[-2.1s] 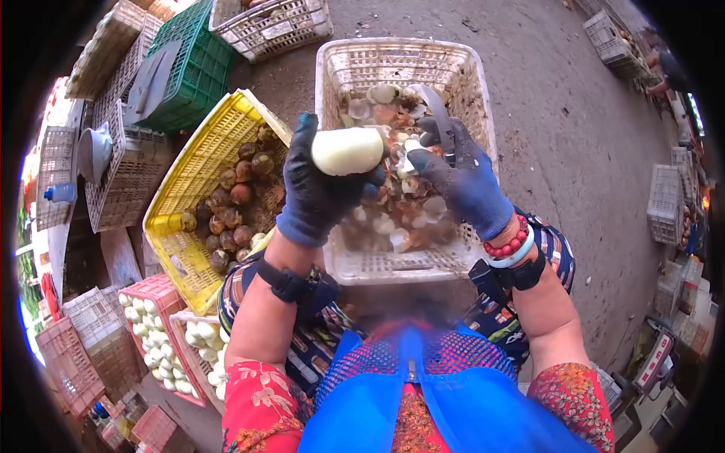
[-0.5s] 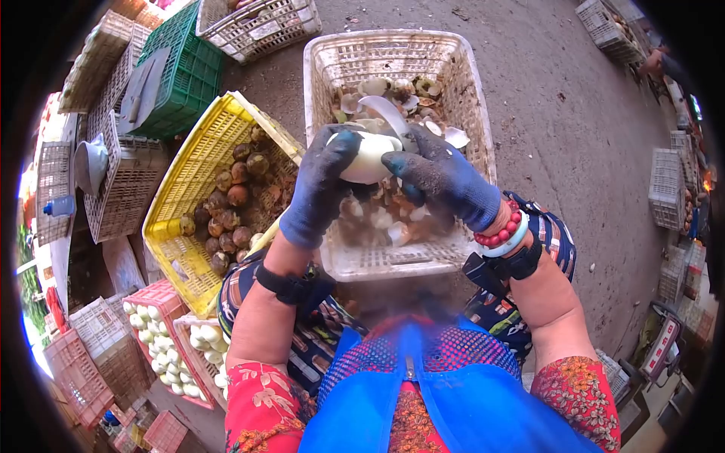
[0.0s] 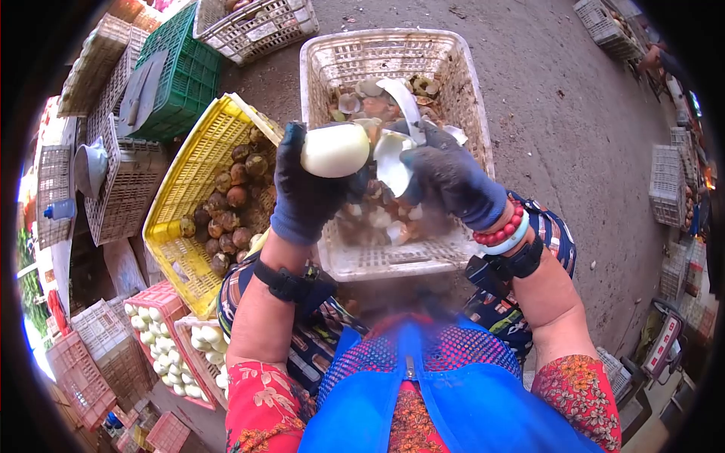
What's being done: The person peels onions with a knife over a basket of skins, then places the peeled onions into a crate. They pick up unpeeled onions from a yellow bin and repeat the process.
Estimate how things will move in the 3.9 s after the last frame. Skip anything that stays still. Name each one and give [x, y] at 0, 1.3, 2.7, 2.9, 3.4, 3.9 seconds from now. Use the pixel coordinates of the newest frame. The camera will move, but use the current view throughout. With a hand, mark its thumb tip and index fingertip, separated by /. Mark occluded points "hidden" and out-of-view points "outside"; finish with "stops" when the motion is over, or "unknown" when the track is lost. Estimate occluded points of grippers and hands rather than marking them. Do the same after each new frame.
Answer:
curved knife: [412, 121] hidden hidden hidden [531, 106] [536, 109]
peeled white onion: [335, 151] [362, 184] [322, 409] [320, 420] [264, 434] [261, 429]
left hand: [282, 126]/[341, 122] [347, 190]/[372, 137] [315, 405]/[320, 400] [310, 418]/[313, 411] [272, 432]/[262, 435] [296, 427]/[289, 426]
right hand: [407, 153]/[385, 140] [437, 135]/[433, 110] [539, 117]/[527, 112] [541, 115]/[529, 110] [537, 111]/[524, 106] [536, 117]/[519, 112]

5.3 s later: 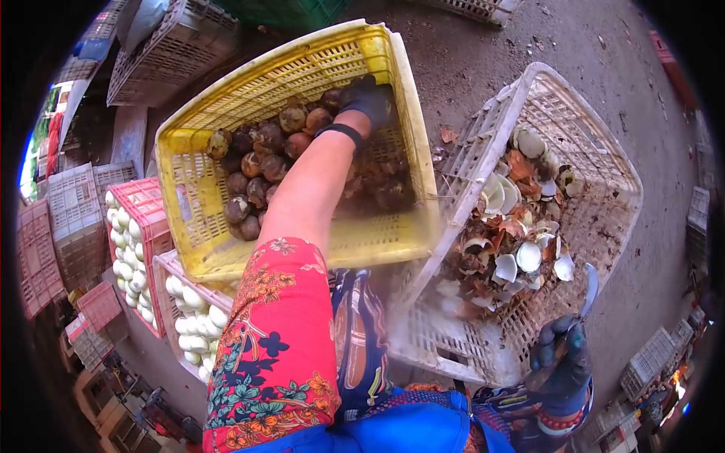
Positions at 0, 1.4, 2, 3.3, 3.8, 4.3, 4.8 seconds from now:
curved knife: [587, 306] [599, 387] [587, 387] [561, 344] [604, 374] [611, 359] [617, 346]
onion with reddish-brown skin: hidden [567, 382] [549, 362] [564, 345] [577, 363] [571, 326] [582, 348]
left hand: [384, 108]/[380, 87] [617, 359]/[617, 336] [590, 346]/[584, 324] [609, 320]/[609, 301] [577, 366]/[618, 338] [597, 285]/[607, 291] [614, 331]/[598, 315]
right hand: [581, 333]/[561, 324] [566, 399]/[578, 395] [581, 412]/[551, 401] [537, 360]/[546, 342] [551, 391]/[587, 378] [548, 411]/[581, 358] [580, 370]/[606, 326]

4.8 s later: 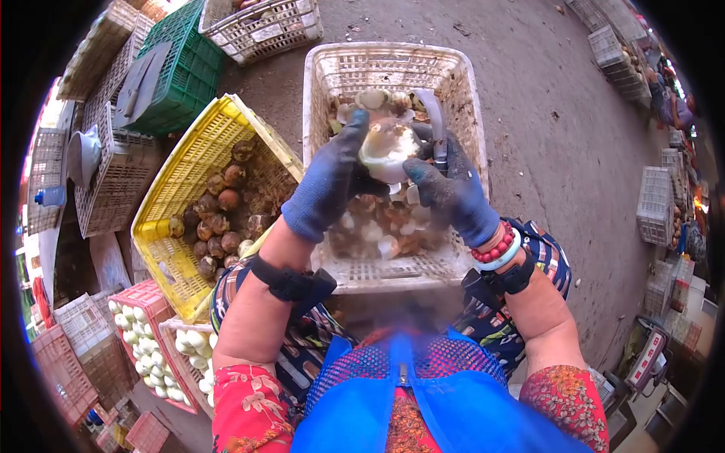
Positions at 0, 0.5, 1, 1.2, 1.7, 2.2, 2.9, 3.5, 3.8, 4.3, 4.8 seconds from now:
curved knife: [437, 130] [420, 141] [428, 144] [440, 138] [484, 115] [423, 151] [468, 112] [403, 161] [395, 175] [396, 181] [376, 182]
onion with reddish-brown skin: [389, 151] [384, 174] [382, 171] [392, 173] [379, 163] [385, 179] [377, 173] [368, 158] [374, 160] [380, 174] [383, 190]
left hand: [359, 113]/[393, 128] [378, 137]/[395, 144] [373, 131]/[394, 139] [401, 167]/[409, 161] [379, 169]/[399, 144] [380, 177]/[410, 155] [349, 159]/[388, 141] [365, 164]/[376, 133] [375, 170]/[385, 139] [384, 180]/[390, 150] [380, 193]/[397, 163]
right hand: [410, 167]/[416, 130] [411, 177]/[405, 151] [407, 185]/[400, 142] [417, 177]/[409, 147] [462, 131]/[449, 129] [411, 183]/[411, 166] [463, 114]/[445, 124] [426, 179]/[413, 153] [422, 184]/[414, 159] [421, 193]/[417, 165] [404, 195]/[402, 167]

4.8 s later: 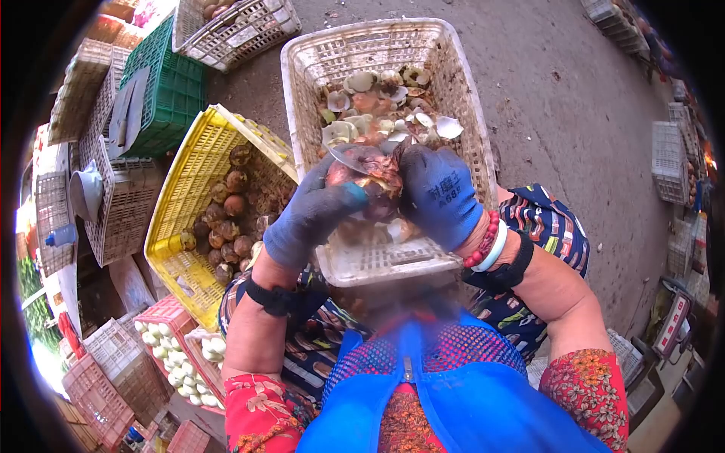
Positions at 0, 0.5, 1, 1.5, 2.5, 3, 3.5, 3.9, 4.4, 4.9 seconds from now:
curved knife: [362, 171] [365, 173] [365, 167] [370, 152] [418, 119] [476, 76] [401, 125] [394, 127] [385, 186] [391, 134]
onion with reddish-brown skin: [364, 181] [365, 189] [367, 195] [363, 192] [380, 211] [369, 169] [339, 144] [335, 143] [302, 127] [361, 160]
left hand: [356, 187]/[378, 149] [375, 216]/[378, 171] [365, 225]/[374, 183] [376, 209]/[375, 171] [373, 216]/[400, 178] [389, 197]/[366, 144] [338, 172]/[330, 107] [359, 164]/[323, 114] [332, 134]/[286, 112] [394, 187]/[344, 129]
right hand: [395, 180]/[387, 152] [400, 168]/[386, 137] [397, 164]/[385, 141] [388, 179]/[385, 152] [384, 173]/[375, 145] [431, 127]/[433, 131] [402, 163]/[392, 156] [390, 165]/[384, 158] [385, 209]/[392, 200] [393, 171]/[391, 154]

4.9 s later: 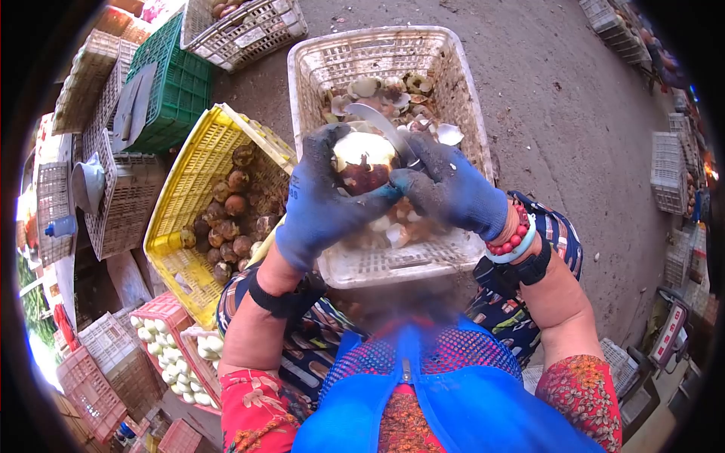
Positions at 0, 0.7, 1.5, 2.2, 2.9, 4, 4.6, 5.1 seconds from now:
curved knife: [394, 138] [414, 120] [437, 126] [395, 186] [418, 145] [439, 114] [438, 124] [436, 129]
onion with reddish-brown skin: [365, 163] [351, 160] [337, 148] [307, 118] [382, 177] [388, 144] [403, 160] [401, 174]
left hand: [395, 190]/[349, 132] [375, 183]/[339, 131] [313, 147]/[342, 125] [332, 133]/[288, 100] [395, 216]/[372, 137] [370, 148]/[384, 136] [386, 174]/[393, 144] [378, 197]/[394, 164]
right hand: [395, 174]/[393, 158] [402, 157]/[396, 154] [422, 137]/[423, 129] [399, 208]/[402, 194] [406, 190]/[405, 163] [407, 151]/[405, 136] [405, 185]/[410, 128] [415, 180]/[410, 141]

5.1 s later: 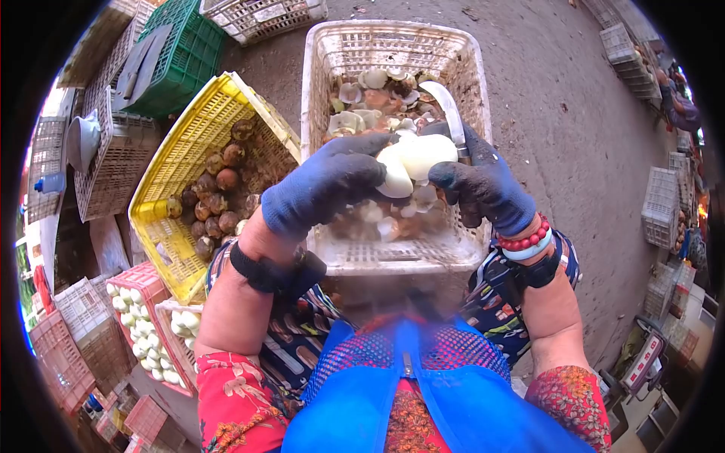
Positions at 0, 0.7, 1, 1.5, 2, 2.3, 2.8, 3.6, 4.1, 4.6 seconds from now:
curved knife: [454, 122] [458, 124] [431, 106] [418, 109] [427, 113] [448, 108] [426, 111] hidden hidden [529, 173]
onion with reddish-brown skin: [415, 161] [340, 100] [365, 110] [384, 139] [392, 142] [337, 118] [391, 132] [402, 180] [202, 324] [220, 411]
left hand: [391, 177]/[408, 150] [333, 116]/[361, 85] [333, 111]/[373, 85] [383, 155]/[388, 116] [373, 149]/[381, 116] [351, 120]/[326, 85] [390, 142]/[393, 134] [396, 167]/[408, 190] [168, 346]/[220, 288] [219, 413]/[224, 407]
right hand: [429, 168]/[425, 131] [432, 127]/[429, 121] [399, 117]/[400, 119] [382, 163]/[385, 135] [406, 144]/[397, 131] [440, 119]/[414, 118] [408, 143]/[403, 147] [428, 144]/[425, 121] [444, 189]/[442, 181] [512, 190]/[503, 182]

